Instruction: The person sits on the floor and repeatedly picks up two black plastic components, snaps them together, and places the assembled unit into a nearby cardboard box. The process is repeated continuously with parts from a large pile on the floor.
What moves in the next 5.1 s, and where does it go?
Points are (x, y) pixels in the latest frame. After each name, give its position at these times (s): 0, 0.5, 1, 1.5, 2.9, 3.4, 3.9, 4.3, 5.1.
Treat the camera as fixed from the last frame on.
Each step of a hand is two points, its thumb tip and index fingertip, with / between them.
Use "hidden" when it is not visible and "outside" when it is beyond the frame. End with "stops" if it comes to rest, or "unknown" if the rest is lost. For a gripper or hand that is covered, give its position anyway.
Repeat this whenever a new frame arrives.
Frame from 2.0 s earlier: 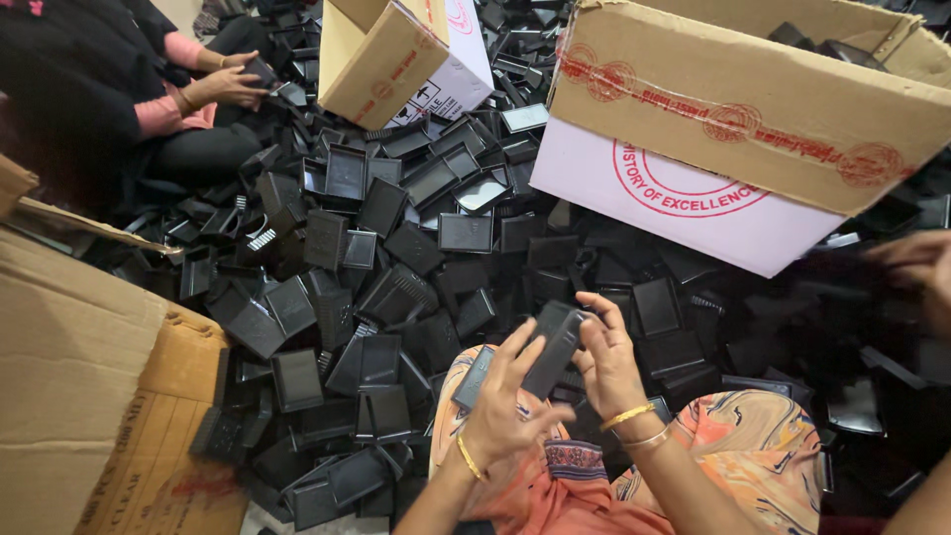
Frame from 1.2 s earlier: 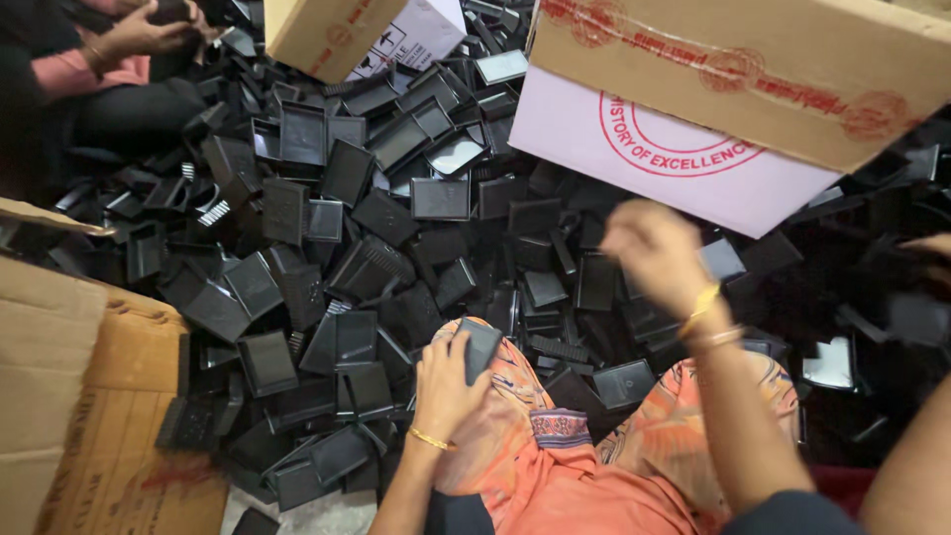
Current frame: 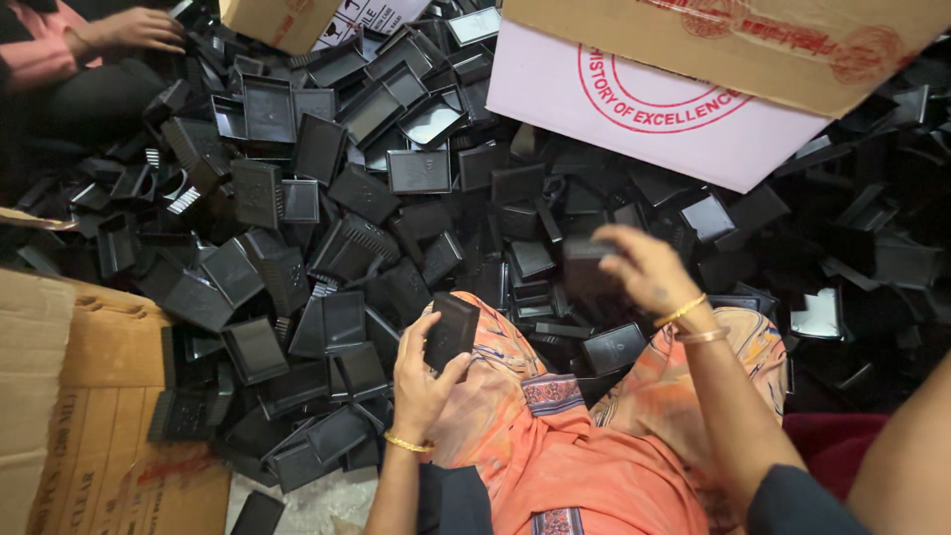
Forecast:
black plastic case half: (450, 333) (457, 333) (512, 340) (527, 346) hidden hidden hidden hidden hidden
ribbed black plastic case half: hidden (576, 310) (537, 318) (548, 328) hidden hidden hidden hidden hidden
black plastic case half: (590, 267) (583, 243) (583, 243) (583, 243) (583, 243) hidden hidden hidden hidden
black plastic case half: hidden hidden hidden hidden (574, 296) (602, 276) (644, 303) (588, 308) (581, 306)
black plastic case half: hidden hidden hidden hidden hidden hidden (530, 287) (564, 308) (553, 327)
left hand: (466, 357)/(436, 315) (469, 358)/(441, 314) (517, 371)/(504, 313) (524, 384)/(519, 330) (471, 343)/(471, 330) (514, 333)/(515, 324) (546, 292)/(544, 291) (552, 358)/(551, 316) (566, 378)/(561, 323)
right hand: (602, 268)/(599, 238) (566, 341)/(567, 324) (559, 358)/(556, 307) (563, 362)/(605, 254) (560, 296)/(579, 274) (587, 283)/(619, 239) (676, 268)/(665, 256) (582, 322)/(590, 272) (579, 345)/(585, 262)

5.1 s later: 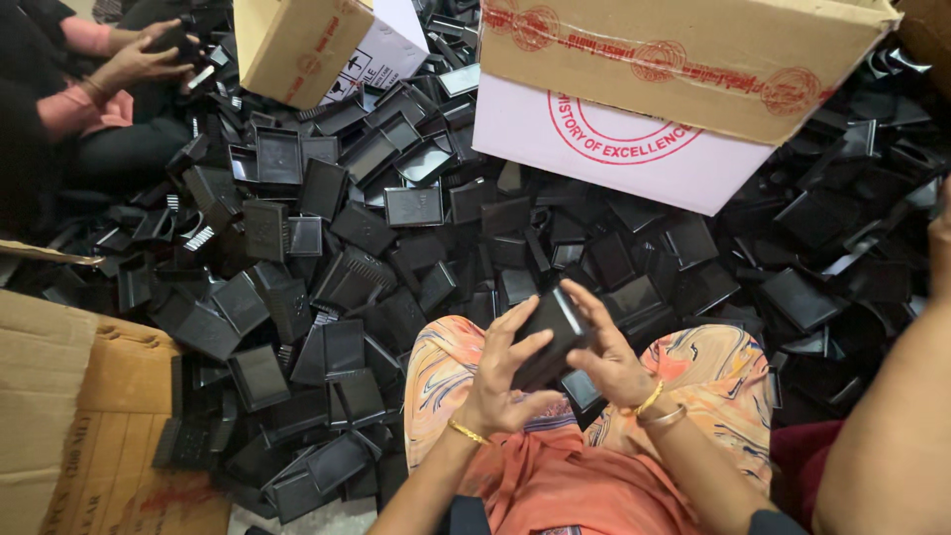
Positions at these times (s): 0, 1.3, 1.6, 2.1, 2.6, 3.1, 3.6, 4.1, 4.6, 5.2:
black plastic case half: hidden (474, 206) (473, 211) (511, 293) (524, 301) (527, 316) hidden hidden hidden hidden
ribbed black plastic case half: hidden (534, 251) (526, 258) (540, 296) (542, 292) (527, 300) hidden hidden hidden hidden
left hand: (554, 390)/(545, 336) (505, 250)/(502, 216) (497, 248)/(496, 216) (514, 307)/(504, 270) (539, 344)/(514, 288) (497, 348)/(472, 307) (457, 386)/(460, 363) (497, 343)/(524, 329) (495, 355)/(503, 335) (471, 386)/(482, 372)
right hand: (565, 359)/(568, 283) (515, 263)/(534, 251) (500, 272)/(524, 264) (530, 323)/(536, 264) (539, 311)/(550, 256) (574, 308)/(575, 275) (547, 277)/(549, 262) (562, 358)/(560, 342) (566, 400)/(559, 383) (587, 400)/(578, 379)

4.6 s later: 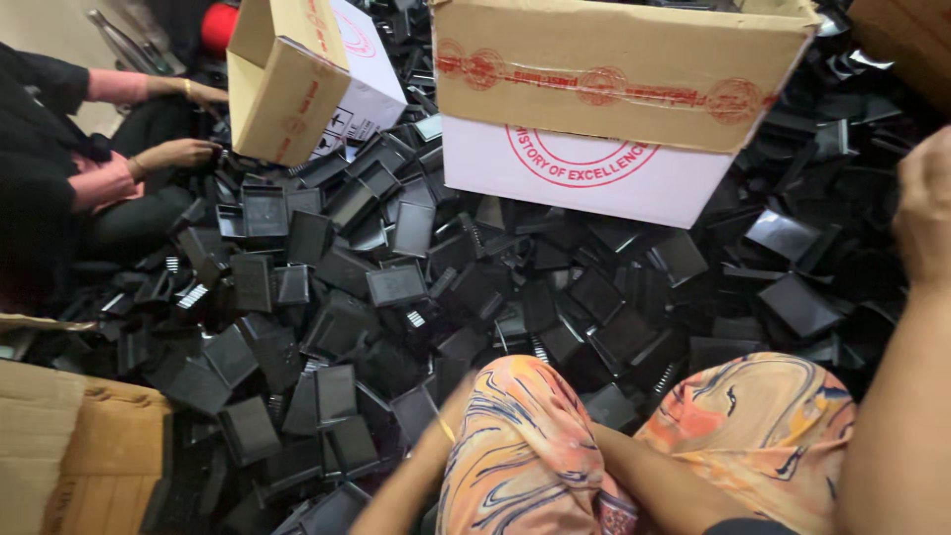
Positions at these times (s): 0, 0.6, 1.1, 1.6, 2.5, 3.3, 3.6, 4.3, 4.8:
black plastic case half: hidden hidden (369, 314) (444, 397) (527, 401) (522, 378) (582, 108) hidden hidden
ribbed black plastic case half: hidden hidden hidden hidden (548, 380) (517, 367) (587, 120) hidden hidden
black plastic case half: hidden hidden hidden hidden hidden hidden hidden (547, 332) (484, 380)
ribbed black plastic case half: hidden hidden hidden hidden hidden hidden hidden (593, 352) (587, 408)
left hand: (493, 391)/(499, 370) (473, 426)/(483, 411) (379, 320)/(350, 298) (453, 396)/(432, 364) (532, 444)/(522, 383) (514, 402)/(498, 372) (472, 371)/(456, 338) (574, 316)/(550, 303) (450, 378)/(457, 383)
right hand: (573, 435)/(565, 417) (595, 433)/(585, 411) (598, 310)/(604, 286) (669, 292)/(688, 264) (560, 416)/(564, 328) (541, 385)/(533, 342) (605, 153)/(649, 103) (586, 350)/(598, 330) (599, 388)/(583, 369)

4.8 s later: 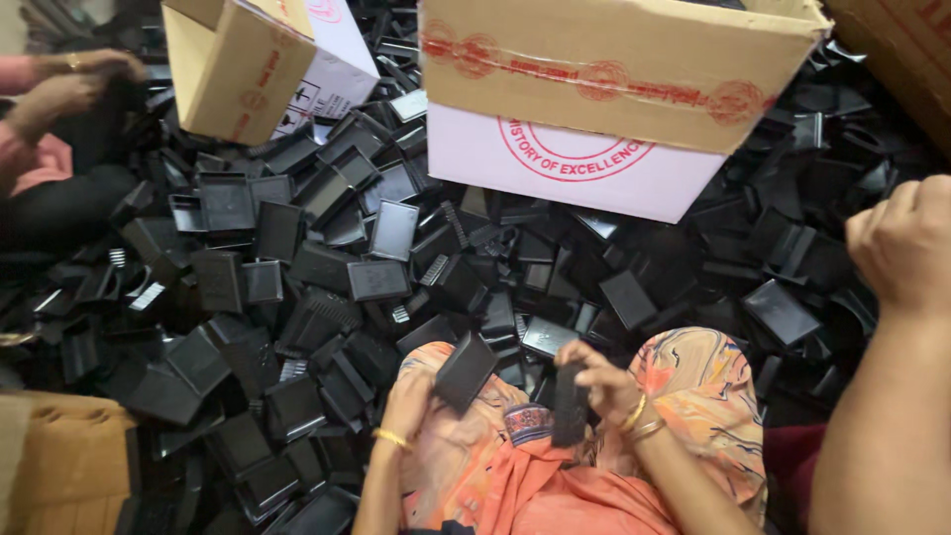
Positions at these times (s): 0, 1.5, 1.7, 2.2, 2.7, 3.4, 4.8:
black plastic case half: (465, 372) (520, 398) (519, 406) (599, 14) hidden hidden hidden
ribbed black plastic case half: (569, 401) (534, 400) (515, 397) (610, 22) hidden hidden hidden
black plastic case half: hidden hidden hidden hidden (550, 334) (585, 356) hidden
left hand: (431, 372)/(438, 375) (527, 430)/(504, 394) (509, 433)/(493, 392) (432, 396)/(394, 361) (448, 341)/(445, 330) (482, 288)/(484, 273) (363, 418)/(365, 386)
right hand: (582, 382)/(565, 363) (549, 382)/(550, 342) (543, 400)/(531, 361) (623, 77)/(674, 8) (545, 356)/(548, 308) (572, 368)/(584, 316) (492, 289)/(481, 251)

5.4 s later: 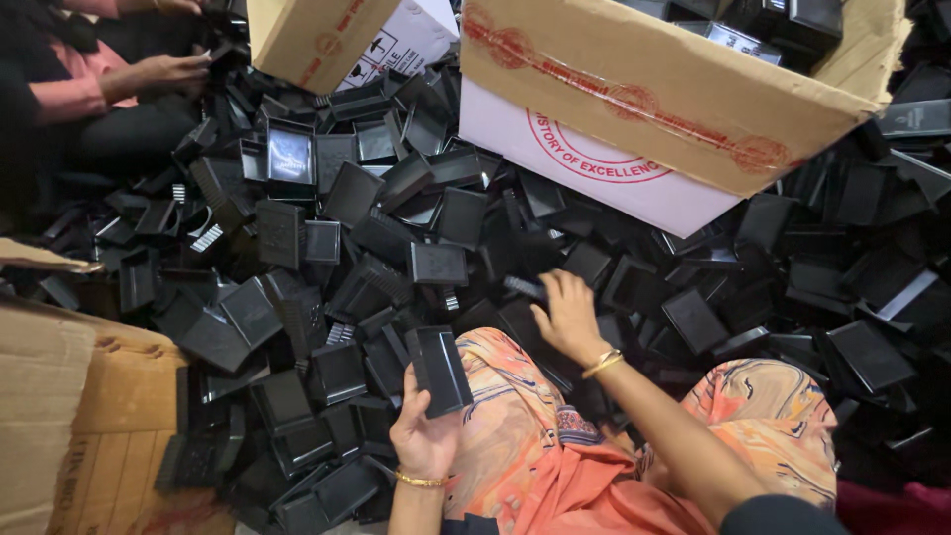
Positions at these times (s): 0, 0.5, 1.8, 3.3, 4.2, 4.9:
black plastic case half: (440, 372) (420, 383) (532, 360) hidden hidden hidden
ribbed black plastic case half: (526, 288) (520, 266) (527, 352) hidden hidden hidden
black plastic case half: hidden hidden hidden (513, 336) (536, 354) hidden
ribbed black plastic case half: hidden hidden hidden (544, 353) (529, 341) hidden
left hand: (424, 398)/(430, 354) (407, 410)/(407, 367) (519, 388)/(499, 355) (511, 364)/(496, 312) (513, 375)/(497, 344) (444, 241)/(435, 230)
right hand: (531, 313)/(536, 277) (492, 298)/(481, 269) (562, 353)/(548, 309) (547, 373)/(554, 284) (564, 349)/(552, 314) (571, 325)/(582, 302)

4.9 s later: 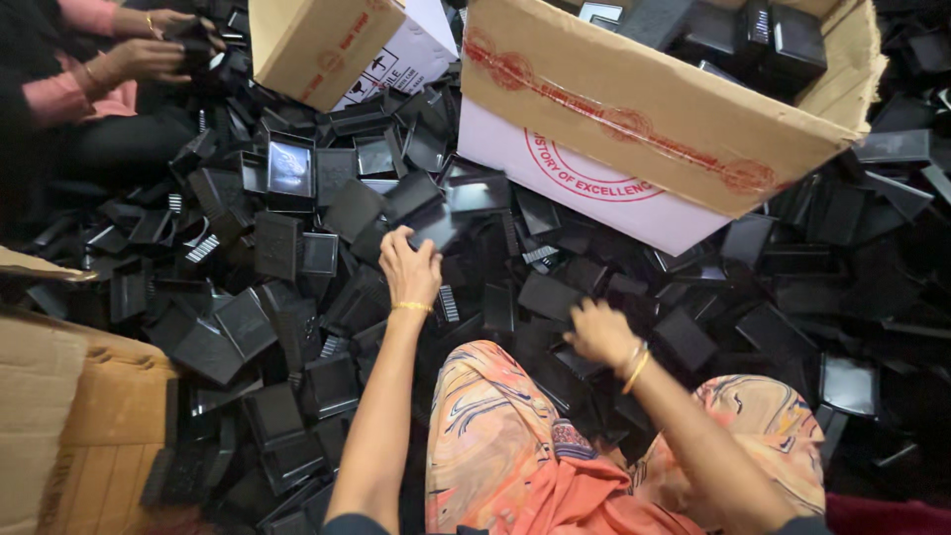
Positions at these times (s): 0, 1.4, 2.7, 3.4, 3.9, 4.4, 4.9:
black plastic case half: (428, 232) (520, 421) hidden hidden hidden hidden hidden
black plastic case half: hidden hidden (540, 302) (600, 302) (562, 371) (580, 342) (580, 347)
black plastic case half: hidden hidden hidden (491, 282) (538, 367) (555, 356) (572, 342)
left hand: (441, 255)/(432, 244) (573, 463)/(517, 404) (467, 284)/(464, 272) (508, 322)/(510, 299) (546, 325)/(549, 302) (574, 381)/(559, 335) (553, 385)/(542, 343)
right hand: (565, 339)/(576, 317) (553, 459)/(537, 371) (545, 329)/(560, 302) (599, 329)/(626, 289) (574, 393)/(561, 324) (578, 376)/(579, 307) (600, 345)/(595, 296)

